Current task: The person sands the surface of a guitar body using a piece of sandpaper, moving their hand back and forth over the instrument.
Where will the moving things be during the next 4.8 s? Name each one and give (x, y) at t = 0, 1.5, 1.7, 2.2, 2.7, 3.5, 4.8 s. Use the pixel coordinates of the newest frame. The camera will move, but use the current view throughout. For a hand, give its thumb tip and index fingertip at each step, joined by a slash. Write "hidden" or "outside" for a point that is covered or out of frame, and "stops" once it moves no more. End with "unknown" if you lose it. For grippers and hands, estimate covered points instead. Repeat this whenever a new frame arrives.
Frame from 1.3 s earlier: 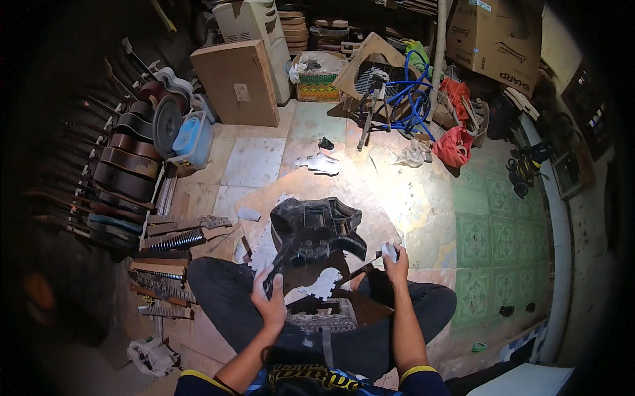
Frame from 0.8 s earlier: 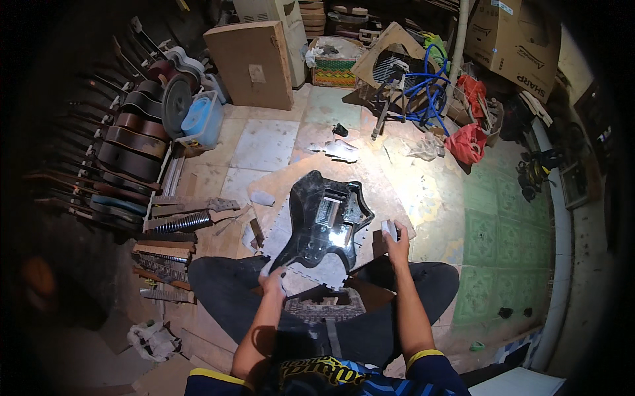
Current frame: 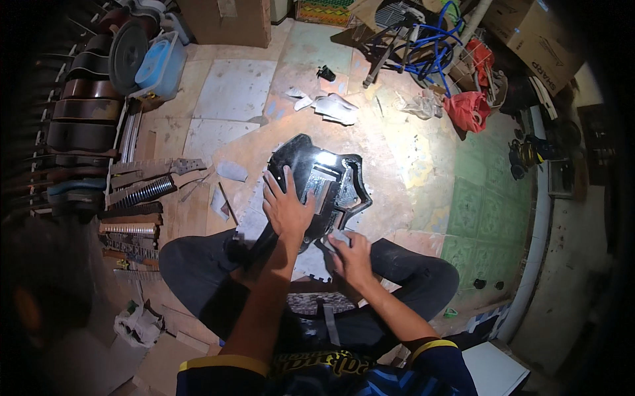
folded gray sandpaper: (338, 239) (355, 208) (340, 255) (351, 213) (344, 261) (349, 223) (345, 247)
right hand: (341, 246)/(337, 229) (347, 237)/(349, 221) (339, 271)/(335, 257) (348, 229)/(348, 210) (342, 270)/(339, 255) (346, 238)/(346, 219) (342, 258)/(340, 241)

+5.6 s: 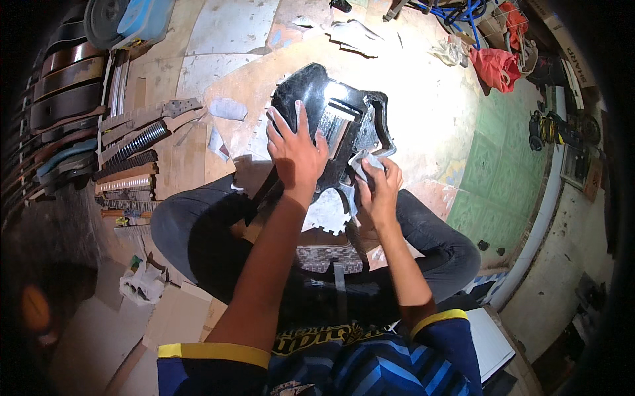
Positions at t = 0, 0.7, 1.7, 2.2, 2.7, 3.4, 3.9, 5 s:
folded gray sandpaper: (365, 163) (392, 148) (390, 155) (385, 156) (360, 198) (348, 208) (408, 198) (397, 187)
left hand: (317, 134)/(298, 103) (315, 134)/(296, 104) (317, 132)/(297, 102) (315, 132)/(295, 102) (317, 131)/(297, 101) (315, 131)/(295, 102) (367, 192)/(371, 165) (303, 187)/(277, 144)
right hand: (360, 183)/(363, 164) (380, 163)/(390, 146) (384, 167)/(396, 151) (382, 170)/(390, 155) (358, 210)/(355, 193) (348, 224)/(344, 208) (400, 201)/(415, 188) (390, 190)/(404, 178)

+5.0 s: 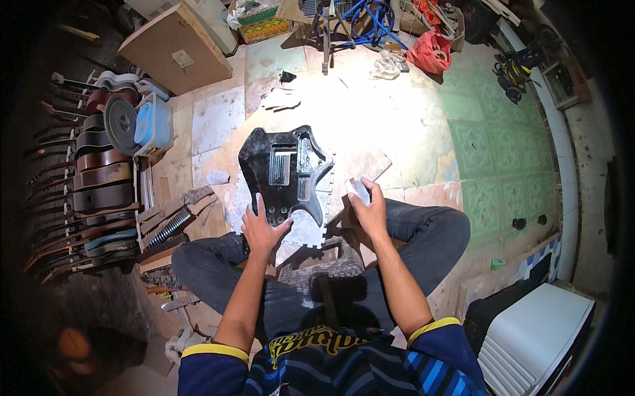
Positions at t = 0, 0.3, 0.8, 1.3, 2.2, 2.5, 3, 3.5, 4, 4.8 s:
black electric guitar body: (282, 174) (282, 173) (289, 176) (289, 186) (281, 197) stops
folded gray sandpaper: (358, 191) (359, 193) (364, 193) (363, 186) (328, 179) (322, 190) (313, 213) (308, 190) (335, 222) (346, 218)
left hand: (289, 222)/(258, 194) (304, 216)/(269, 195) (286, 188)/(260, 171) (259, 181)/(242, 179) (272, 191)/(250, 189) (271, 191)/(251, 186) (272, 192)/(250, 186) (275, 191)/(251, 184) (317, 226)/(307, 198) (314, 224)/(304, 197)
right hand: (351, 195)/(363, 181) (350, 196)/(362, 182) (355, 198)/(368, 184) (357, 189)/(370, 173) (330, 195)/(326, 179) (323, 204)/(318, 190) (315, 226)/(305, 211) (312, 203)/(303, 187) (333, 231)/(337, 212) (340, 224)/(349, 206)

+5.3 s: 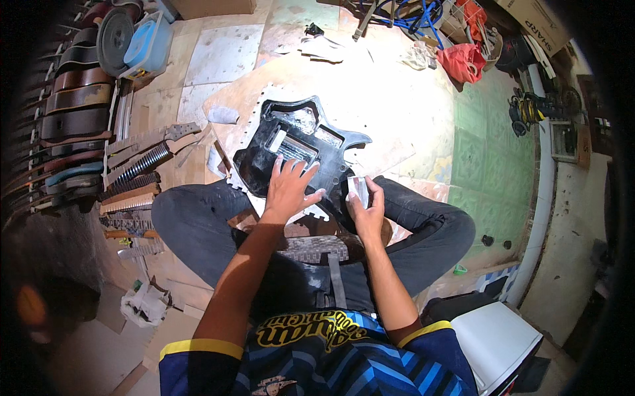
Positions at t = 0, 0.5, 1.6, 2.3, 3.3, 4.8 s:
folded gray sandpaper: (358, 191) (362, 187) (365, 190) (338, 198) (340, 203) (332, 163)
left hand: (322, 192)/(319, 163) (324, 189)/(318, 160) (310, 178)/(291, 160) (333, 195)/(327, 182) (330, 199)/(327, 183) (300, 153)/(289, 140)
right hand: (352, 195)/(365, 180) (355, 190)/(368, 177) (378, 183)/(360, 175) (361, 184)/(339, 179) (348, 190)/(330, 184) (329, 180)/(333, 155)

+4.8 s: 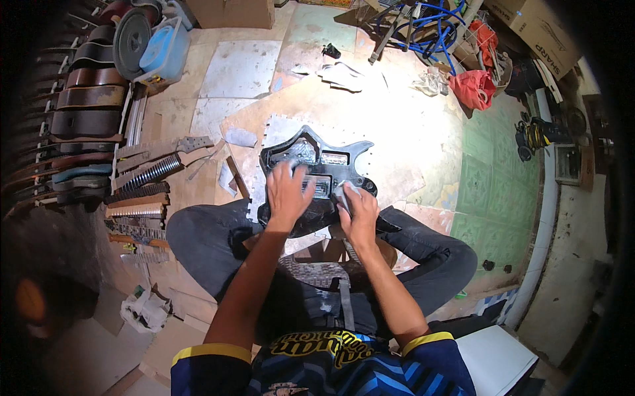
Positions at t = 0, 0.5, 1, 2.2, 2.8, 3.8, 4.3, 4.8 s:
folded gray sandpaper: (345, 193) (342, 211) (338, 178) (343, 184) (341, 212) (342, 207) (341, 173) (340, 205)
right hand: (341, 210)/(347, 186) (339, 225)/(337, 204) (336, 197)/(335, 174) (339, 205)/(336, 184) (338, 218)/(336, 198) (339, 213)/(337, 194) (339, 192)/(338, 171) (339, 212)/(336, 193)

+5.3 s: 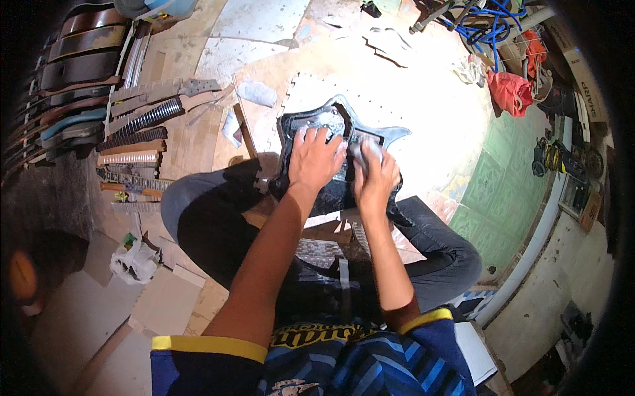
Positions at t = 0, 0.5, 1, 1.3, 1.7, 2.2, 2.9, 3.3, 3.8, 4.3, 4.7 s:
folded gray sandpaper: (365, 150) (362, 187) (367, 151) (369, 144) (366, 161) (367, 174) (367, 151) (367, 144) (368, 212) (380, 205) (385, 202)
left hand: (341, 150)/(337, 140) (342, 149)/(335, 140) (339, 148)/(334, 139) (342, 148)/(336, 139) (341, 147)/(335, 138) (343, 150)/(337, 140) (341, 147)/(337, 137) (341, 146)/(335, 138) (359, 158)/(334, 123) (355, 153)/(330, 119) (352, 151)/(326, 121)
right hand: (356, 172)/(362, 152) (356, 192)/(359, 172) (356, 171)/(362, 149) (359, 165)/(366, 143) (355, 180)/(360, 159) (358, 182)/(363, 163) (360, 168)/(362, 146) (360, 166)/(365, 146) (361, 223)/(375, 203) (373, 211)/(391, 196) (378, 206)/(397, 192)

